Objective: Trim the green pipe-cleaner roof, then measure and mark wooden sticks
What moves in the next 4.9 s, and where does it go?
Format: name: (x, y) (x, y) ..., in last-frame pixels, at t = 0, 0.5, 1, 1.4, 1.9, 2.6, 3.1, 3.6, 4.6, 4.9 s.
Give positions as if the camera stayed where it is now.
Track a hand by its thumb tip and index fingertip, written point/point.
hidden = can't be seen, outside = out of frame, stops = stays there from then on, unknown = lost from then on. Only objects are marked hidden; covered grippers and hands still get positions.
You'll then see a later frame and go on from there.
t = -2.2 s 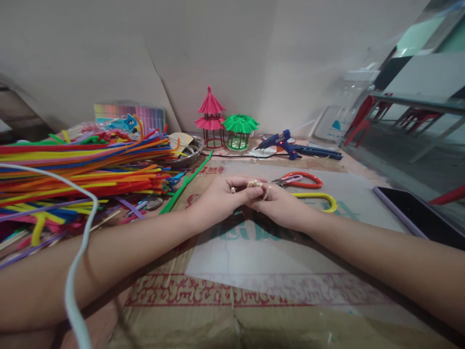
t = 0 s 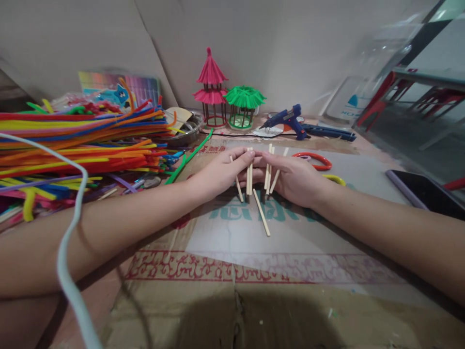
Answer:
bunch of short wooden sticks: (260, 174) (260, 175) (261, 154) (259, 152) (256, 150) (260, 157) (259, 157) (250, 156) (255, 161) (259, 154)
single wooden stick: (108, 194) (108, 194) (108, 194) (108, 194) (108, 194) (108, 194) (108, 194) (108, 194) (103, 240) (101, 259)
left hand: (268, 152)/(265, 163) (267, 152)/(264, 163) (245, 135)/(246, 153) (267, 156)/(262, 160) (262, 146)/(260, 158) (248, 145)/(257, 146) (254, 140)/(272, 139) (260, 140)/(275, 140) (112, 211)/(104, 212) (134, 198)/(117, 212)
right hand: (253, 151)/(239, 162) (254, 150)/(241, 164) (260, 146)/(248, 169) (248, 167)/(242, 172) (254, 160)/(259, 177) (260, 150)/(255, 173) (239, 160)/(238, 170) (247, 161)/(252, 182) (252, 158)/(254, 178) (251, 156)/(254, 171)

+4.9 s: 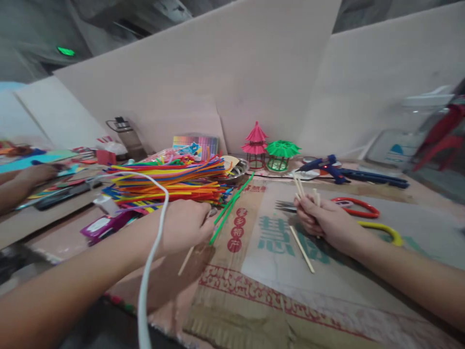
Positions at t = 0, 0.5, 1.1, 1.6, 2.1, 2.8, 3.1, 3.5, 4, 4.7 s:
bunch of short wooden sticks: (307, 199) (333, 190) (321, 192) (291, 211) (315, 209) (315, 209) (315, 209) (291, 199) (305, 202) (300, 204)
short wooden stick: (302, 249) (302, 249) (302, 249) (302, 249) (302, 249) (302, 249) (302, 237) hidden hidden hidden
single wooden stick: (187, 259) (317, 202) (298, 192) (307, 162) (311, 178) (305, 194) (293, 234) hidden hidden (301, 194)
left hand: (213, 218)/(201, 226) (337, 157)/(318, 176) (288, 162)/(291, 174) (292, 168)/(298, 168) (302, 192)/(300, 201) (238, 168)/(242, 169) (233, 166)/(233, 169) (273, 160)/(277, 161) (291, 229)/(283, 229) (293, 200)/(291, 202)
right hand: (298, 198)/(299, 209) (312, 186)/(310, 202) (304, 191)/(304, 203) (298, 212)/(286, 211) (314, 185)/(299, 185) (308, 197)/(302, 204) (299, 246)/(306, 244) (312, 208)/(311, 212) (322, 204)/(310, 207) (311, 216)/(303, 213)

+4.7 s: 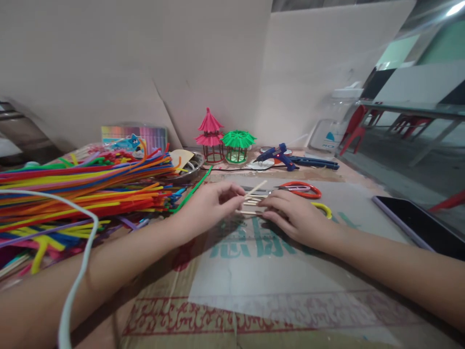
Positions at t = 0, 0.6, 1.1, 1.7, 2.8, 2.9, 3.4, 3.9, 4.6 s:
bunch of short wooden sticks: (251, 204) (258, 200) (263, 195) (258, 195) stops
single wooden stick: (254, 190) (232, 183) (236, 189) (265, 203) (257, 203) (256, 202) (272, 200) (271, 202) (282, 189)
left hand: (244, 198)/(244, 201) (221, 187)/(225, 185) (226, 192)/(226, 192) (255, 213)/(258, 220) (250, 200)/(252, 203) (247, 199)/(249, 204) (251, 214)/(253, 220) (255, 215)/(250, 225) (199, 173)/(192, 154)
right hand: (264, 212)/(258, 210) (271, 206)/(276, 209) (279, 197)/(280, 201) (266, 206)/(260, 209) (260, 208)/(262, 214) (263, 205)/(260, 206) (274, 192)/(269, 200) (272, 194)/(269, 202) (275, 178)/(281, 193)

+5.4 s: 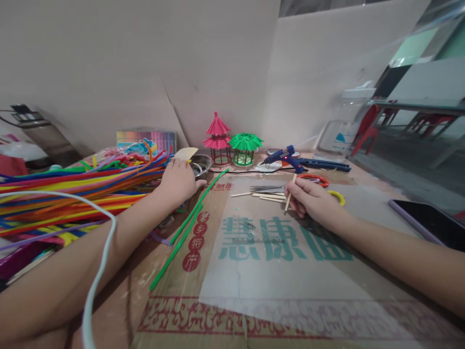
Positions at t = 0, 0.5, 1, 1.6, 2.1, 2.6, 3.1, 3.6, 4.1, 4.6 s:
single wooden stick: (291, 192) (301, 179) (288, 212) (288, 253) (286, 235) (281, 232) (284, 243) (280, 227) (282, 243) (281, 225)
tan sandpaper sheet: (185, 155) (268, 199) (275, 245) (269, 248) (268, 248) (268, 248) (265, 246) (267, 248) stops
left hand: (206, 181)/(187, 169) (254, 217)/(257, 223) (270, 248)/(269, 228) (268, 260)/(274, 230) stops
right hand: (284, 181)/(289, 197) (298, 168)/(296, 180) (282, 206)/(289, 220) (275, 252)/(280, 268) (274, 242)/(280, 255) (275, 242)/(280, 256) (272, 244)/(278, 258) (273, 236)/(275, 249) (271, 241)/(278, 257) (271, 237)/(276, 251)

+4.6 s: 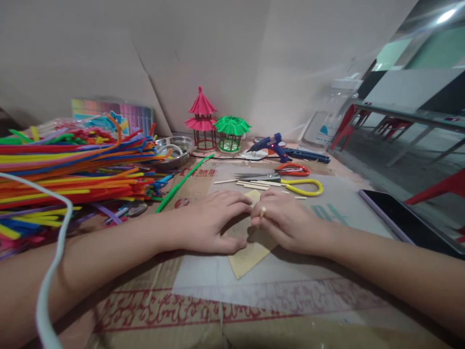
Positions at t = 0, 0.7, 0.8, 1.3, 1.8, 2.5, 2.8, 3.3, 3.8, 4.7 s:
single wooden stick: (262, 213) (266, 195) (262, 198) (247, 205) (249, 204) (254, 193) (252, 194) (248, 203) (271, 195) (258, 220)
left hand: (244, 248)/(254, 221) (252, 221)/(253, 214) (250, 215)/(250, 215) (248, 208)/(242, 212) (244, 205)/(243, 210) (253, 226)/(246, 227) (245, 202)/(241, 187) (245, 204)/(245, 204) (247, 205)/(243, 208) (245, 229)/(250, 215)
right hand: (251, 225)/(256, 239) (261, 191)/(263, 197) (258, 195)/(262, 198) (251, 212)/(255, 220) (251, 209)/(256, 214) (256, 202)/(258, 207) (256, 203)/(258, 209) (254, 208)/(253, 214) (262, 200)/(259, 201) (249, 227)/(254, 239)

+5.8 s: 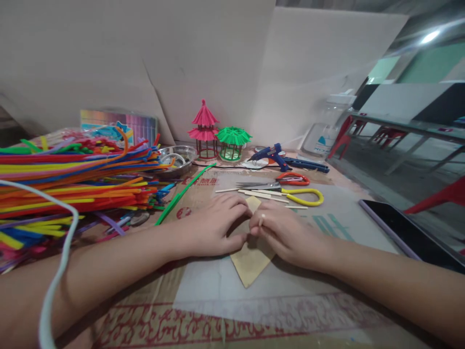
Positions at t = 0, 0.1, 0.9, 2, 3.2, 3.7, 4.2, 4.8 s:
single wooden stick: (261, 221) (260, 242) (259, 219) (259, 209) (246, 214) (248, 213) (250, 213) (252, 216)
left hand: (248, 237)/(252, 224) (248, 239)/(253, 222) (246, 236)/(251, 222) (242, 235)/(249, 221) (245, 217)/(237, 221) (249, 213)/(253, 218) (245, 203)/(251, 211) (249, 206)/(254, 217)
right hand: (253, 232)/(255, 245) (251, 242)/(254, 257) (253, 228)/(255, 240) (253, 218)/(256, 230) (255, 213)/(251, 222) (252, 215)/(248, 222) (252, 218)/(247, 224) (253, 221)/(249, 227)

